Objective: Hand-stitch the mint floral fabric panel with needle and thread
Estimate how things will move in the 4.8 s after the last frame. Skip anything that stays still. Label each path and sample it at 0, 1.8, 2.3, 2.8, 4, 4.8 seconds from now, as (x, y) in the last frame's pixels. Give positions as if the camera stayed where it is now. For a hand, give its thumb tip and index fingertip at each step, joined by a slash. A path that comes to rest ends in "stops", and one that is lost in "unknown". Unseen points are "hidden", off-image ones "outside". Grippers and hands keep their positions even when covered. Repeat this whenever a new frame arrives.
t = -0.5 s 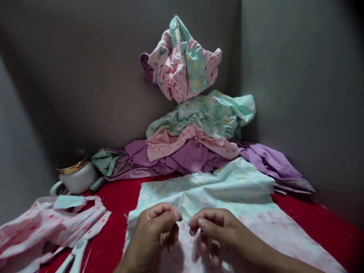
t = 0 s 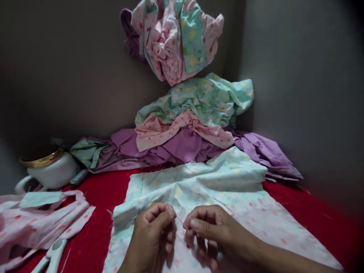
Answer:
mint floral fabric panel with pink border: (196, 203) (198, 213) (200, 217) (201, 221) (197, 225) (190, 208)
sewing needle: (179, 218) hidden hidden hidden hidden (178, 198)
right hand: (187, 222)/(185, 231) outside unknown

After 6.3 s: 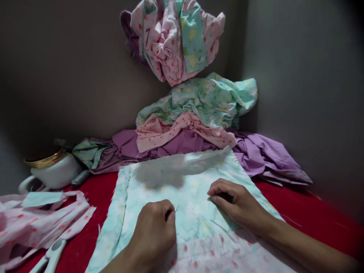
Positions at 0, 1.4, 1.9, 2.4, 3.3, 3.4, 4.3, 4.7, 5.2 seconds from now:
small white thread bobbin: hidden hidden (265, 162) (242, 173) (191, 198) (190, 200) (188, 204) (187, 208) (189, 208)
lilac cloth: (267, 158) (265, 152) (241, 130) (253, 148) stops
right hand: (213, 196)/(209, 199) (272, 169)/(278, 159) (234, 124)/(233, 120) unknown

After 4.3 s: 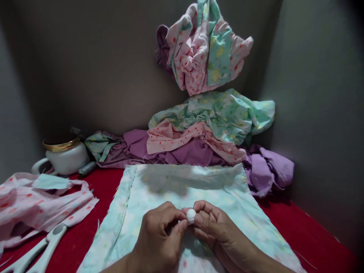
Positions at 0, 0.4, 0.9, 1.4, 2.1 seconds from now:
small white thread bobbin: (191, 215) (189, 220) (193, 220) (207, 219) hidden
left hand: (184, 221)/(189, 229) (184, 216)/(185, 231) (183, 210)/(181, 223) (178, 208)/(175, 221) (178, 207)/(176, 219)
right hand: (194, 218)/(196, 213) (197, 210)/(194, 203) (193, 221)/(191, 214) (203, 221)/(200, 209) (191, 229)/(184, 223)

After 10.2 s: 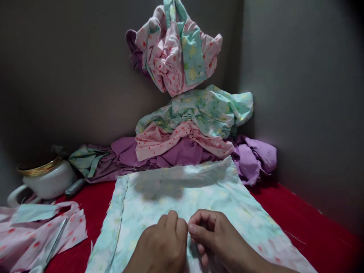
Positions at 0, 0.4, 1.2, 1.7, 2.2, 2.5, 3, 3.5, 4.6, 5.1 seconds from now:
sewing needle: hidden hidden (172, 212) (168, 211) hidden hidden hidden (173, 211) (180, 220) (178, 217)
small white thread bobbin: hidden hidden hidden hidden hidden hidden hidden outside (225, 209) (225, 209)
left hand: (171, 234)/(181, 244) (194, 229)/(192, 229) (176, 213)/(176, 225) (173, 212)/(172, 220) (181, 222)/(185, 222) (187, 231)/(196, 232) (185, 229)/(183, 245) (177, 218)/(175, 228) (187, 224)/(182, 239) unknown
right hand: (182, 225)/(189, 231) (190, 218)/(195, 230) (192, 230)/(193, 242) (202, 200)/(186, 224) (190, 224)/(188, 232) (188, 226)/(191, 242) (186, 236)/(186, 244) outside (185, 229)/(186, 236) (184, 228)/(189, 233)

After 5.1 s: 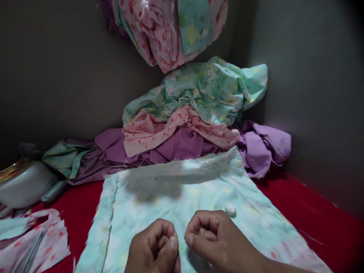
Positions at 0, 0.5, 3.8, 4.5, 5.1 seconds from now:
sewing needle: (176, 227) (173, 222) hidden hidden (185, 257)
right hand: (184, 240)/(189, 244) (184, 228)/(191, 238) unknown

